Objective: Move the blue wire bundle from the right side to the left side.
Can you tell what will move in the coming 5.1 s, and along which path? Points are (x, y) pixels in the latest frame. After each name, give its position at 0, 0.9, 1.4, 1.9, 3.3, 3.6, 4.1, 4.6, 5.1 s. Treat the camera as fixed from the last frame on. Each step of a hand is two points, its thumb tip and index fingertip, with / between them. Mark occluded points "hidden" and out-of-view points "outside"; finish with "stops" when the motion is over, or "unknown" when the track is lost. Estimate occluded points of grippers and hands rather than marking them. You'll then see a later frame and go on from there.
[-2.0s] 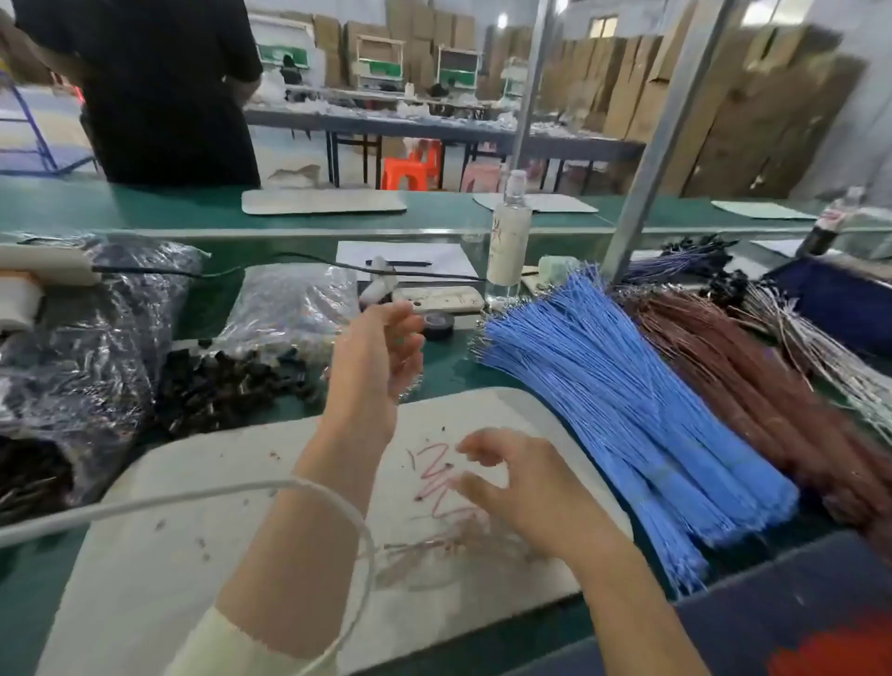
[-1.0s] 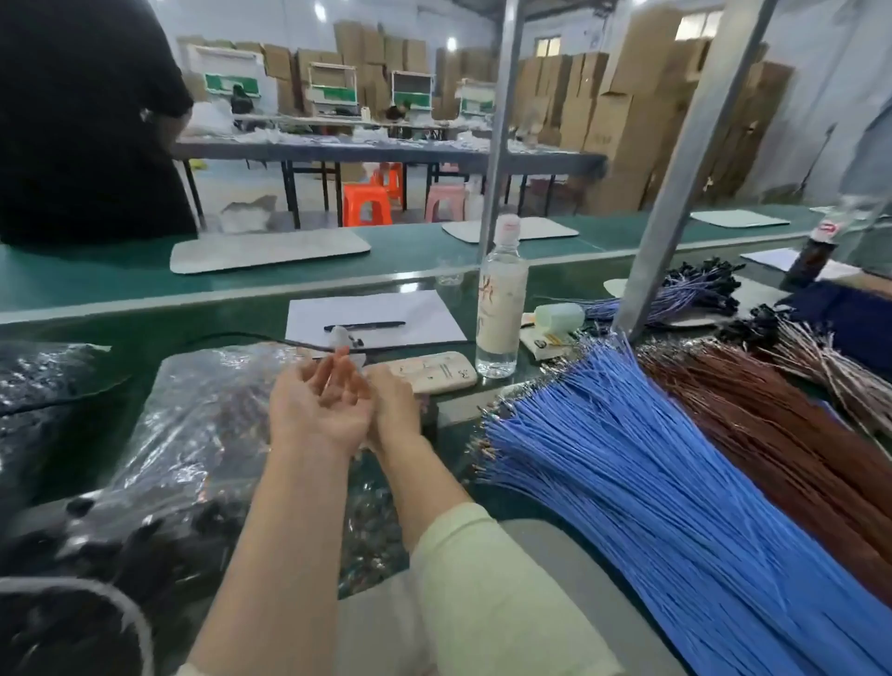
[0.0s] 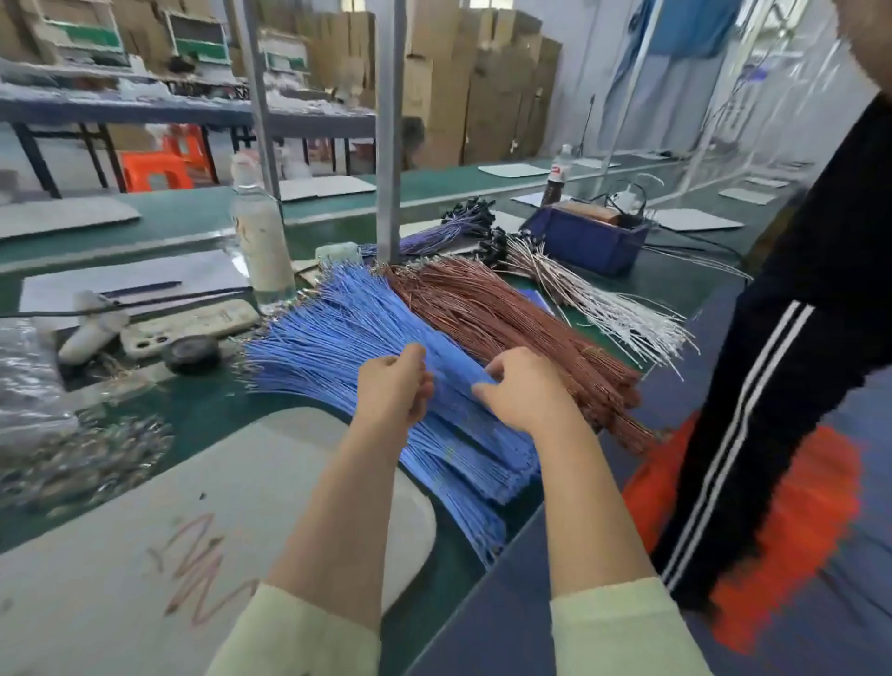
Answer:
blue wire bundle: (439, 365) (203, 216) outside outside outside outside outside outside outside
yellow rubber band: hidden (268, 403) hidden hidden outside outside (25, 597) (147, 526) (223, 482)
left hand: (423, 352)/(422, 371) (100, 114)/(190, 147) outside outside outside outside outside outside outside
right hand: (472, 383)/(493, 375) (256, 328)/(225, 317) outside outside outside outside outside (138, 447)/(159, 442) outside

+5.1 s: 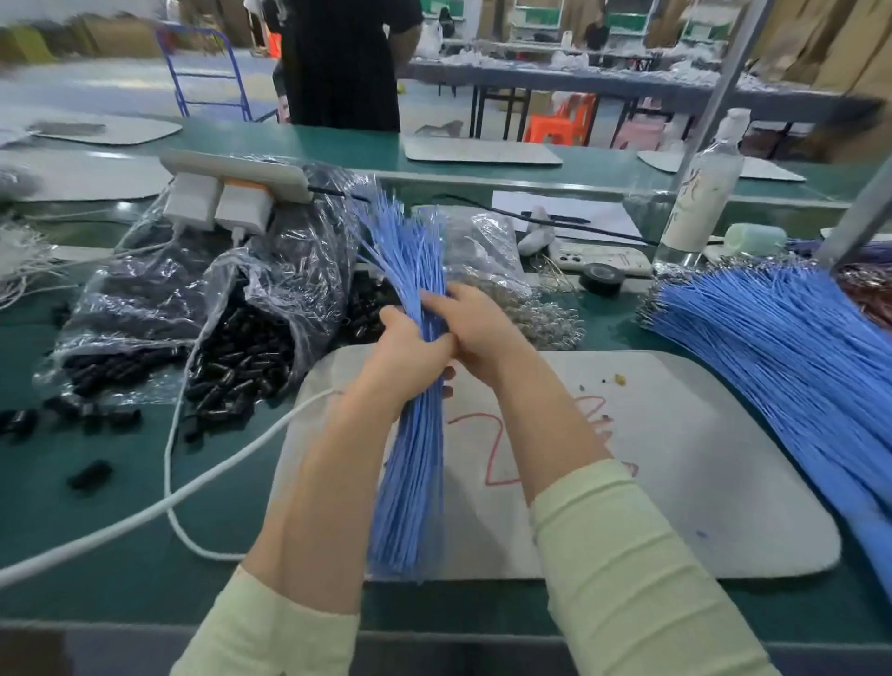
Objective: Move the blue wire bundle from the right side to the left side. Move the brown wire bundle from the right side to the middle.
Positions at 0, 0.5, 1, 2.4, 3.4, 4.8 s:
blue wire bundle: (421, 376) (419, 401) (438, 405) hidden hidden (470, 306)
brown wire bundle: (871, 295) (871, 295) (871, 295) outside outside (813, 234)
left hand: (452, 336)/(422, 320) (441, 353)/(439, 353) (445, 344)/(435, 357) outside outside (779, 164)/(785, 164)
right hand: (418, 303)/(407, 303) (437, 344)/(424, 326) (459, 340)/(441, 339) outside outside (763, 221)/(680, 275)

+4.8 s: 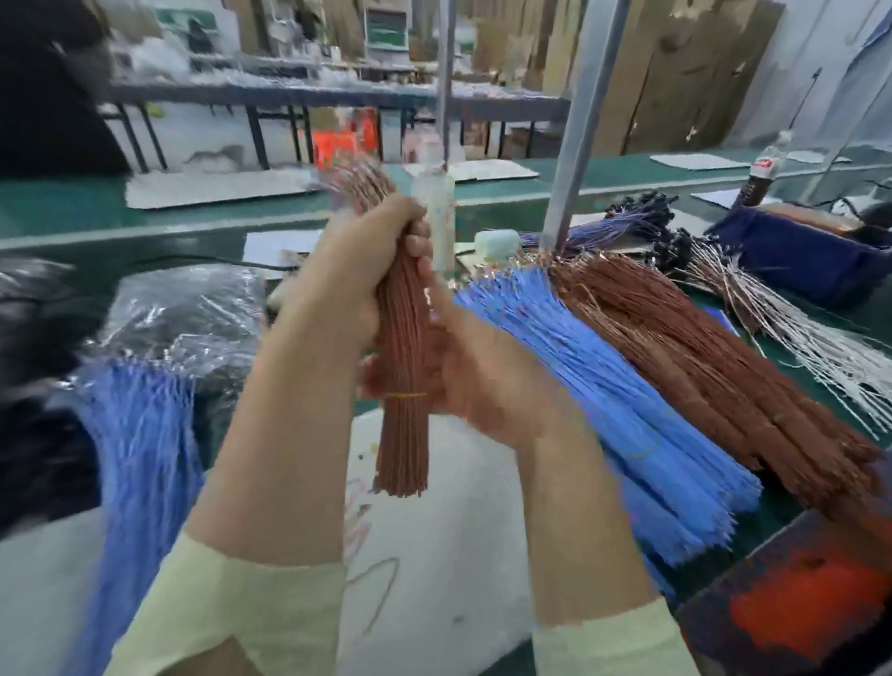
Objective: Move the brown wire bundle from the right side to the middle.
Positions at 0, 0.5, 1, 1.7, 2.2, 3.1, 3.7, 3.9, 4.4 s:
brown wire bundle: (400, 321) (230, 385) (229, 364) (247, 359) (236, 354) (251, 338) (215, 328) (202, 325) (209, 326)
yellow rubber band: (404, 396) (278, 474) hidden hidden hidden hidden hidden hidden (308, 474)
left hand: (427, 206)/(421, 210) (244, 287)/(230, 294) (261, 281)/(254, 285) (253, 273)/(246, 278) (247, 266)/(241, 268) (244, 268)/(232, 270) (193, 251)/(176, 249) (182, 246)/(166, 246) (185, 243)/(173, 243)
right hand: (410, 277)/(362, 345) (234, 415)/(220, 455) (213, 447)/(220, 470) (261, 501)/(263, 517) (246, 462)/(259, 480) (302, 497)/(305, 517) (318, 454)/(298, 453) (322, 449)/(298, 447) (319, 465)/(317, 482)

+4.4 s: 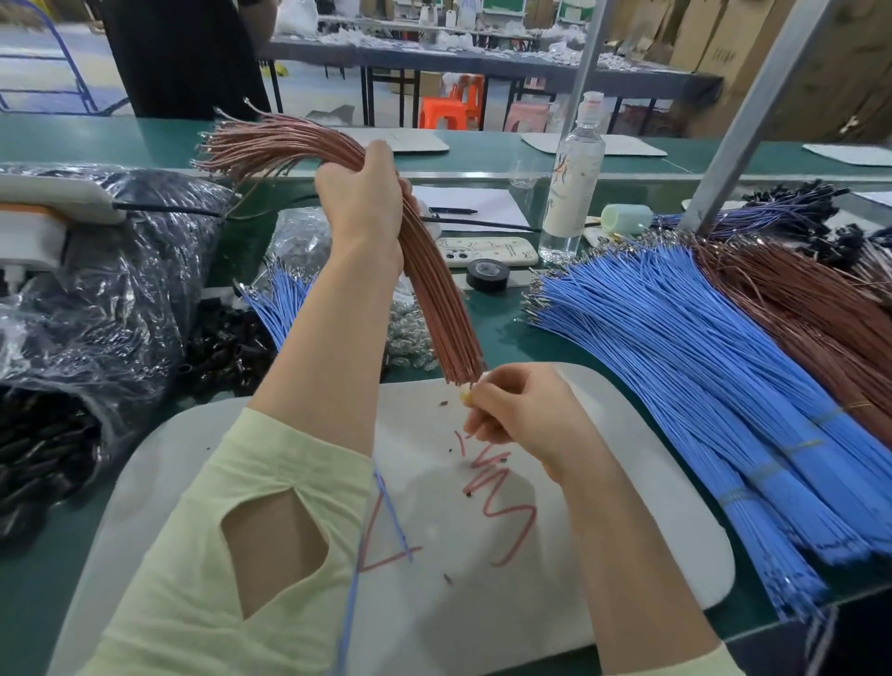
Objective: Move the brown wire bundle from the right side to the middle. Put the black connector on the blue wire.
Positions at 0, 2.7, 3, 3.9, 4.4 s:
brown wire bundle: (415, 244) (423, 475) stops
yellow rubber band: (466, 396) (505, 413) (505, 413) hidden hidden
left hand: (388, 170)/(379, 169) (256, 268)/(236, 275) (253, 362)/(247, 351) (242, 290)/(246, 300) unknown
right hand: (468, 392)/(466, 406) (246, 348)/(261, 357) (286, 362)/(321, 366) (374, 245)/(360, 251) unknown

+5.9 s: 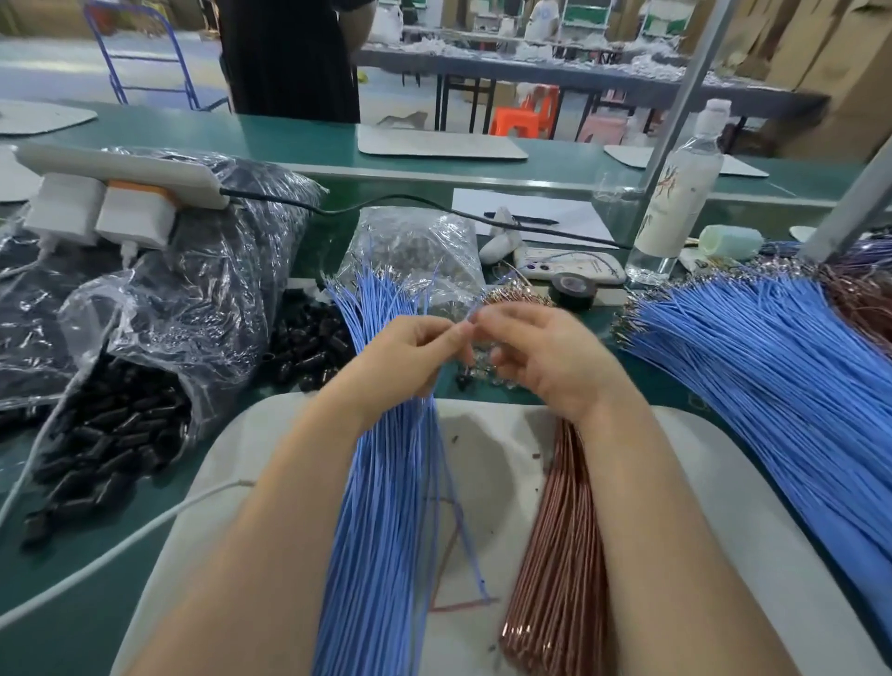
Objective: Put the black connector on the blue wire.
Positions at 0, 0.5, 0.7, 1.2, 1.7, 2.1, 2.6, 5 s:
single blue wire: (471, 323) (512, 328) (516, 313) (523, 313) (503, 308) (529, 302) (525, 294) (446, 422)
black connector: hidden (440, 349) (432, 336) (438, 351) (447, 359) (454, 346) (445, 331) (455, 321)
left hand: (474, 320)/(472, 363) (437, 343)/(454, 323) (428, 320)/(448, 327) (433, 338)/(459, 340) (455, 333)/(471, 348) (449, 337)/(461, 314) (450, 341)/(459, 322) (455, 321)/(457, 322)
right hand: (479, 316)/(471, 322) (518, 312)/(515, 309) (539, 295)/(526, 289) (523, 302)/(516, 294) (512, 304)/(504, 295) (536, 297)/(536, 293) (523, 294)/(524, 295) (453, 355)/(462, 366)

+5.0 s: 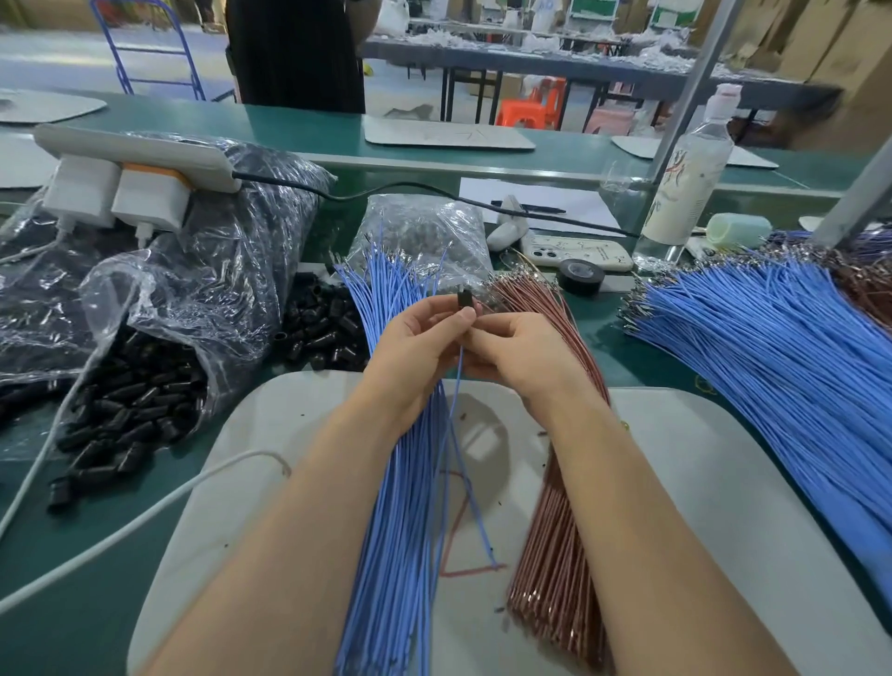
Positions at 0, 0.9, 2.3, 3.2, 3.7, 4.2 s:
single blue wire: (456, 397) (456, 404) (477, 422) (478, 423) (489, 433) (477, 426)
black connector: (466, 298) (458, 297) (457, 295) (450, 291) (456, 293) (444, 293)
right hand: (463, 333)/(473, 341) (460, 332)/(468, 342) (462, 335)/(453, 345) (462, 316)/(455, 326) (463, 312)/(458, 323) (452, 336)/(448, 346)

